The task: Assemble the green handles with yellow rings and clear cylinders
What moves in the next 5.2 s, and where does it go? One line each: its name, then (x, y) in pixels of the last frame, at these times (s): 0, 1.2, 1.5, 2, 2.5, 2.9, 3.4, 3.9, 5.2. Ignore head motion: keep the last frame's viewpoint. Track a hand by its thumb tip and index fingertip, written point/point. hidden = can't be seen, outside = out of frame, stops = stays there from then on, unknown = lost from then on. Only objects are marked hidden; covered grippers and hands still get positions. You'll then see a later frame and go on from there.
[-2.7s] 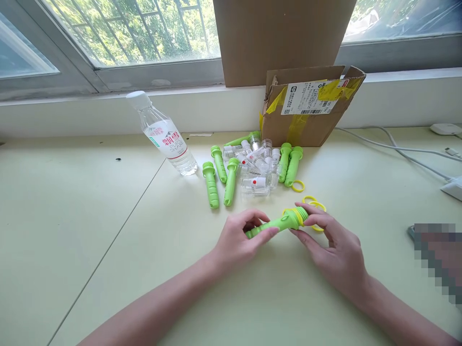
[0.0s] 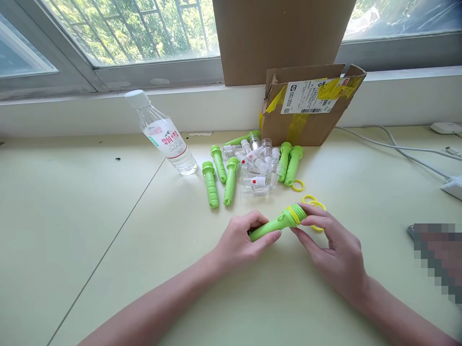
left hand: (280, 235)/(270, 236) (282, 236)/(272, 234) (279, 233)/(274, 235) (283, 242)/(268, 230) (281, 235)/(274, 236) (278, 230)/(275, 239) (284, 238)/(273, 234) (281, 232)/(281, 239) (284, 235)/(279, 237)

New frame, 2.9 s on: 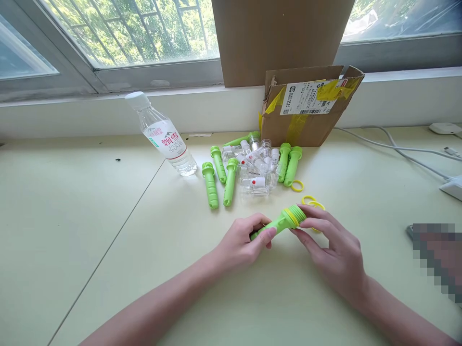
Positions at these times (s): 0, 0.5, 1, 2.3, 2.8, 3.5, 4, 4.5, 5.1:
left hand: (277, 230)/(274, 239) (283, 238)/(273, 234) (280, 232)/(280, 239) (283, 236)/(278, 237) (286, 238)/(277, 232) (279, 230)/(279, 241) (283, 234)/(278, 238) (286, 238)/(275, 232) (276, 225)/(280, 234)

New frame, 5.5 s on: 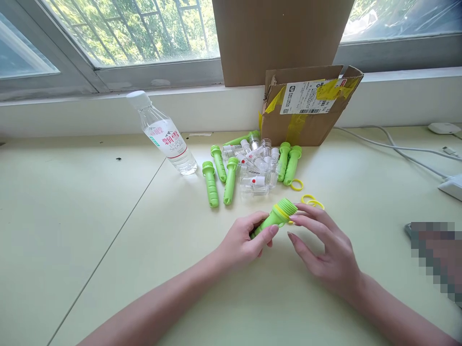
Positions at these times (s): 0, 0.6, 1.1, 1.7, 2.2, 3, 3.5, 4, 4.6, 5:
green handle with yellow ring: (271, 222) (271, 219) (270, 223) (270, 223) (269, 223) (262, 215) (263, 217) (246, 205) (245, 201) (247, 200)
white and clear insert with red dot: (253, 181) (253, 181) (253, 181) (253, 181) (253, 181) (253, 181) (253, 181) (253, 181) (254, 175) (255, 170)
left hand: (280, 227)/(280, 232) (277, 223)/(276, 236) (282, 230)/(270, 230) (281, 228)/(275, 227) (277, 223)/(280, 235) (274, 223)/(274, 219) (270, 223)/(269, 212) (256, 209)/(250, 204) stops
right hand: (297, 236)/(291, 220) (295, 235)/(290, 219) (296, 238)/(290, 222) (296, 239)/(288, 223) (298, 239)/(289, 224) (302, 234)/(296, 213) (302, 229)/(296, 208) (280, 199)/(268, 189) (254, 190)/(252, 196) (260, 190)/(253, 185)

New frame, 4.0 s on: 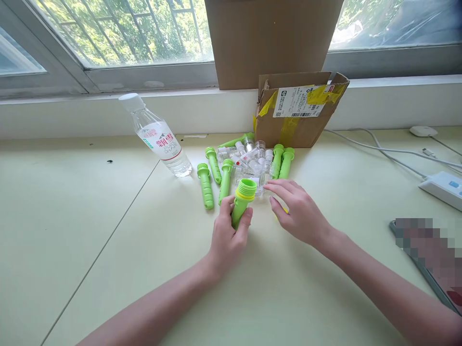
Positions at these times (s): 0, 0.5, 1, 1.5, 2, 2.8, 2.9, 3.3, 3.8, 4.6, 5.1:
green handle with yellow ring: (241, 206) (239, 203) (241, 201) (256, 210) (258, 213) (247, 211) (240, 213) (237, 211) (232, 209) (247, 212) (254, 217)
white and clear insert with red dot: (249, 178) (249, 175) (248, 172) (282, 178) (283, 181) (257, 181) (240, 183) (233, 181) (227, 176) (273, 191) (279, 209)
clear ribbed cylinder cover: (258, 192) (258, 192) (258, 192) (258, 192) (258, 192) (258, 192) (258, 192) (253, 198) (248, 205) (334, 177) (289, 207)
left hand: (250, 210)/(244, 205) (249, 208)/(244, 204) (249, 207)/(246, 205) (262, 215)/(258, 219) (264, 220)/(263, 216) (254, 219)/(250, 211) (249, 216)/(245, 210) (246, 214)/(241, 211) (242, 211)/(236, 212) (251, 217)/(248, 209) (250, 223)/(257, 213)
right hand: (273, 200)/(262, 190) (249, 192)/(247, 197) (254, 191)/(247, 186) (286, 204)/(284, 182) (287, 208)/(285, 189) (280, 229)/(282, 199) (275, 222)/(270, 196) (258, 218)/(247, 212) (255, 225)/(242, 215) (354, 168)/(344, 168) (287, 204)/(291, 199)

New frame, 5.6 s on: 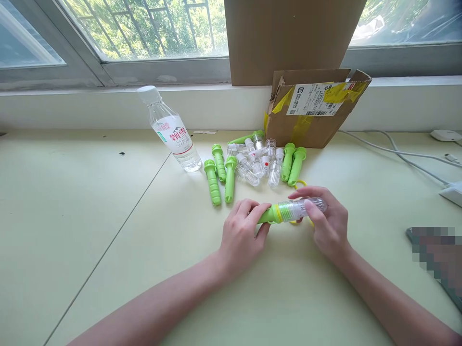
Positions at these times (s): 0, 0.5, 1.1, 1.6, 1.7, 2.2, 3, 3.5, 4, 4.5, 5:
green handle with yellow ring: (267, 214) (256, 212) (257, 212) (266, 211) (265, 212) (263, 213) (264, 215) (263, 209) (266, 215) (267, 208) (268, 212)
clear ribbed cylinder cover: (303, 208) (298, 213) (297, 214) (306, 209) (305, 210) (301, 212) (299, 216) (288, 208) (290, 216) (295, 211) (294, 213)
left hand: (263, 221)/(270, 207) (254, 217)/(263, 200) (253, 218)/(264, 204) (263, 219)/(273, 204) (263, 219)/(272, 205) (259, 217)/(266, 209) (251, 218)/(267, 210) (256, 215)/(268, 199) (254, 215)/(270, 207) (257, 213)/(263, 204) (254, 213)/(261, 209)
right hand: (304, 202)/(298, 197) (296, 212)/(294, 206) (293, 208)/(296, 212) (302, 200)/(301, 199) (302, 200)/(300, 200) (297, 205)/(298, 203) (285, 213)/(285, 208) (283, 213)/(278, 201) (278, 224)/(280, 208) (286, 215)/(284, 202) (287, 219)/(285, 204)

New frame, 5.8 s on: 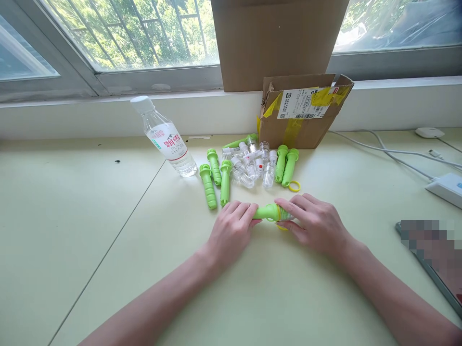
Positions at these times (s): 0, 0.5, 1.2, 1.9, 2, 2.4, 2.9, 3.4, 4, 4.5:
green handle with yellow ring: (263, 212) (260, 224) (263, 222) (261, 226) (261, 222) (263, 219) (275, 254) (268, 224) (272, 235) (268, 217)
clear ribbed cylinder cover: (287, 213) (291, 216) (287, 219) (285, 222) (285, 221) (288, 216) (305, 233) (288, 219) (298, 223) (289, 214)
left hand: (258, 217)/(259, 211) (250, 225)/(252, 227) (238, 219)/(244, 227) (246, 230)/(244, 238) (242, 224)/(243, 231) (248, 225)/(247, 230) (295, 279)/(274, 272) (247, 228)/(250, 234) (282, 256)/(258, 252) (247, 218)/(249, 223)
right hand: (282, 218)/(279, 205) (289, 212)/(276, 207) (294, 211)/(289, 216) (292, 208)/(293, 217) (294, 213)/(293, 220) (297, 203)/(296, 213) (291, 208)/(299, 216) (296, 210)/(296, 219) (293, 201)/(299, 212) (295, 207)/(297, 215)

